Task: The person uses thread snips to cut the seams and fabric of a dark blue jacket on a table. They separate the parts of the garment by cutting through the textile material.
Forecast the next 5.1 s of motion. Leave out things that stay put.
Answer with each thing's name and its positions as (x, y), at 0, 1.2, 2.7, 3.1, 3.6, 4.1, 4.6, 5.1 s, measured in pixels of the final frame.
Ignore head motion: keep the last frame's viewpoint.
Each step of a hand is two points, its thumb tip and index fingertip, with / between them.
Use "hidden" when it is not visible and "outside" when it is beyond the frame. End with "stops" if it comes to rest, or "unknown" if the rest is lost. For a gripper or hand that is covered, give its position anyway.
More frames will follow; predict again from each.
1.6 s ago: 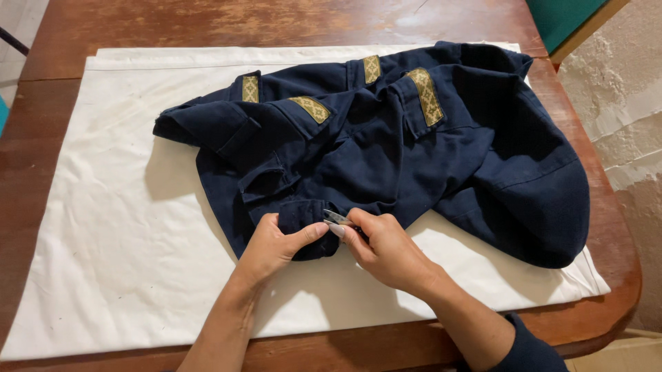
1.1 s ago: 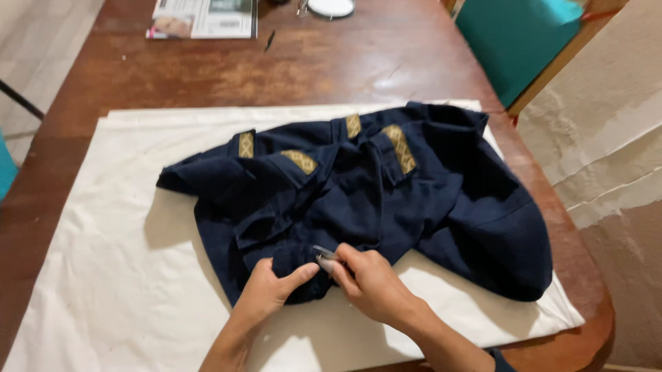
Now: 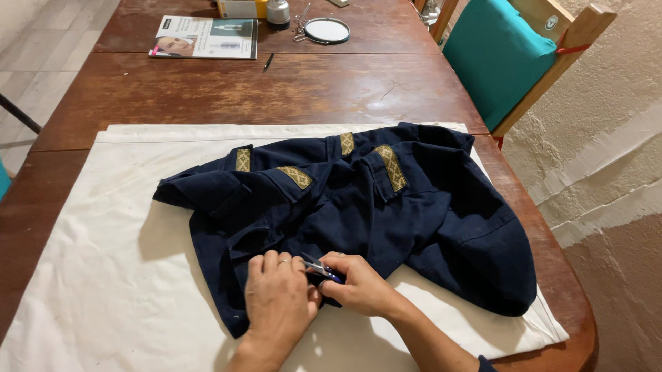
dark blue garment with gold trim: (362, 212) (359, 212) (359, 209) (361, 211) (362, 211) (358, 212) (357, 216) (351, 219)
thread snips: (322, 270) (329, 257) (342, 266) (333, 277) (332, 263) (363, 307) (356, 326) (356, 308)
left hand: (314, 289)/(298, 271) (311, 265)/(297, 261) (292, 277)/(289, 272) (294, 284)/(293, 285) (281, 286)/(281, 300) (282, 344)/(279, 344) (302, 363)/(288, 359) (303, 353)/outside
right hand: (326, 286)/(311, 278) (330, 269)/(326, 274) (333, 272)/(324, 269) (329, 279)/(324, 280) (327, 265)/(335, 276) (345, 316)/(340, 299) (338, 330)/(353, 345) (333, 331)/(360, 341)

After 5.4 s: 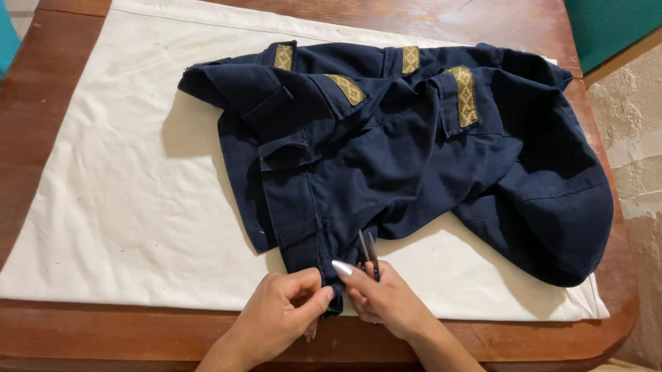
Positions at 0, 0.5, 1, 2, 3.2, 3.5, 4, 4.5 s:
thread snips: (369, 257) (377, 261) (370, 266) (446, 271) (378, 251) (454, 155) (440, 251) (361, 229)
dark blue fabric waistband strip: hidden hidden hidden hidden (298, 233) (280, 231) (257, 260) (227, 270)
left hand: (332, 291)/(309, 315) (340, 281)/(317, 261) (325, 292)/(328, 272) (272, 220)/(258, 201) (299, 252)/(302, 261) (256, 248)/(263, 242) (244, 309)/(230, 277) (310, 214)/(306, 210)
right hand: (337, 266)/(363, 292) (352, 271)/(372, 305) (334, 268)/(358, 290) (411, 270)/(416, 318) (394, 242)/(382, 233) (466, 162)/(470, 163) (438, 267)/(424, 234) (370, 235)/(372, 211)

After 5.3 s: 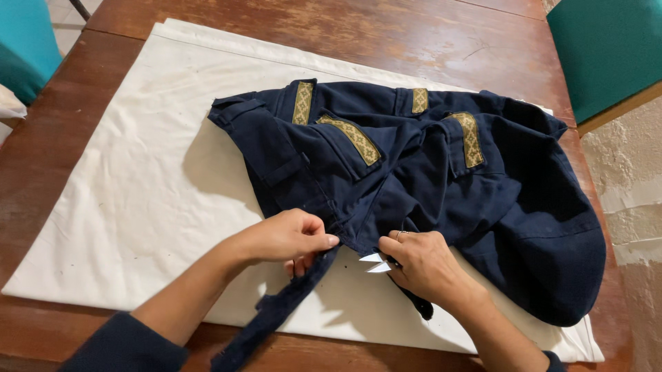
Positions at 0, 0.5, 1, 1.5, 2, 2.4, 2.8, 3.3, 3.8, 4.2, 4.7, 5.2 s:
dark blue garment with gold trim: (424, 181) (424, 182) (425, 184) (425, 181) (430, 171) (429, 170) (424, 174) (428, 171) (431, 171) (428, 167) (431, 167) (435, 170)
thread snips: (382, 262) (375, 254) (423, 218) (417, 235) (398, 217) (427, 181) (453, 248) (368, 235) (402, 231) (401, 227) (363, 207) (370, 202)
dark blue fabric waistband strip: (279, 303) (294, 310) (292, 272) (293, 285) (281, 282) (293, 275) (310, 263) (273, 308) (263, 292) (255, 286) (265, 278) (272, 283)
left hand: (333, 242)/(318, 255) (326, 234)/(323, 237) (265, 219)/(261, 231) (265, 246)/(275, 211) (327, 238)/(329, 251) (288, 270)/(285, 291) (346, 295)/(311, 305) (328, 251)/(305, 249) (258, 232)/(224, 253) (253, 228)/(214, 241) (268, 199)/(254, 215) (289, 197)/(260, 184)
right hand: (390, 261)/(393, 259) (385, 266)/(384, 239) (434, 228)/(439, 223) (426, 231)/(426, 225) (420, 207)/(417, 213) (442, 182)/(442, 176) (450, 248)/(446, 220) (371, 238)/(380, 210) (403, 222)/(412, 216) (402, 223)/(413, 215) (373, 207)/(378, 198) (370, 207)/(377, 204)

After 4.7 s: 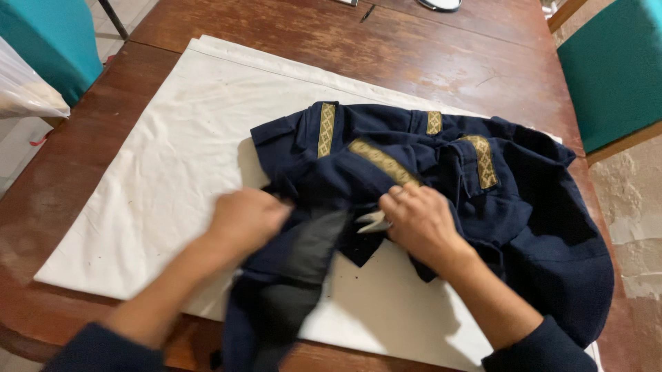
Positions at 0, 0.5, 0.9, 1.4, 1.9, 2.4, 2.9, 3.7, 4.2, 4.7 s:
dark blue garment with gold trim: (445, 186) (448, 189) (453, 186) (446, 198) (455, 194) (456, 191) (464, 208) (446, 207) (468, 210) (479, 225)
thread snips: (376, 221) (384, 216) (384, 217) (441, 206) (401, 215) (362, 174) (408, 194) (557, 153) (574, 169) (414, 170)
dark blue fabric waistband strip: (279, 284) (288, 289) (270, 304) (166, 245) (176, 189) (185, 187) (184, 198) (165, 179) (173, 199) (150, 181)
left hand: (287, 207)/(272, 222) (308, 207)/(282, 193) (316, 241)/(310, 252) (158, 210)/(134, 220) (267, 195)/(266, 129) (293, 161)/(296, 128) (318, 205)/(320, 178) (111, 132)/(111, 132) (201, 148)/(185, 114) (312, 169)/(314, 175)
right hand: (387, 222)/(392, 213) (384, 222)/(391, 219) (390, 214)/(396, 215) (454, 202)/(459, 204) (384, 212)/(410, 185) (365, 172)/(373, 167) (394, 192)/(413, 198) (541, 148)/(563, 174) (569, 164)/(576, 173) (402, 177)/(407, 137)

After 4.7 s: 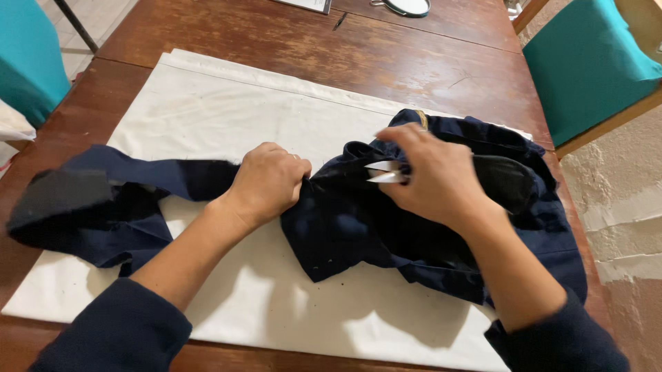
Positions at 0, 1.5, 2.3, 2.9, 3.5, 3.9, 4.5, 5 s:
dark blue garment with gold trim: (455, 222) (450, 206) (454, 211) (474, 212) (474, 206) (478, 206) (470, 208) (470, 206)
thread snips: (390, 172) (461, 250) (348, 215) (404, 140) (398, 131) (429, 134) (388, 170) (348, 198)
dark blue fabric waistband strip: (124, 196) (146, 198) (131, 207) (146, 224) (157, 233) (133, 231) (162, 237) (166, 241)
left hand: (292, 176)/(295, 182) (282, 219)/(282, 230) (301, 234)/(287, 240) (308, 253)/(273, 269) (300, 295)/(260, 318) (211, 217)/(190, 223) (331, 251)/(312, 230) (335, 273)/(304, 292)
right hand: (379, 179)/(381, 139) (448, 236)/(443, 228) (357, 213)/(355, 201) (411, 153)/(405, 145) (408, 148)/(402, 143) (433, 149)/(424, 143) (392, 171)/(379, 149) (355, 193)/(355, 193)

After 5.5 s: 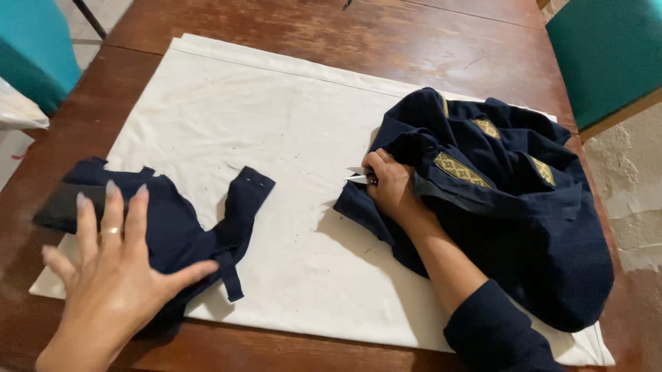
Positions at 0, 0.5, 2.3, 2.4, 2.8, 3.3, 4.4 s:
dark blue garment with gold trim: (481, 196) (487, 198) (427, 171) (419, 183) (404, 189) (421, 186) (385, 168)
thread snips: (364, 177) (403, 221) (466, 289) (393, 315) (572, 179) (578, 185) (542, 152)
dark blue fabric waistband strip: (165, 238) (180, 230) (292, 77) stops
left hand: (215, 259)/(140, 188) (187, 279)/(159, 208) (248, 92)/(243, 101) (232, 121)/(224, 129) (307, 259)/(321, 288) (345, 192)/(347, 188) (301, 167)/(298, 198)
right hand: (373, 181)/(366, 171) (412, 216)/(409, 195) (480, 297)/(471, 287) (394, 312)/(382, 299) (555, 171)/(549, 190) (536, 178)/(581, 183) (532, 138)/(529, 176)

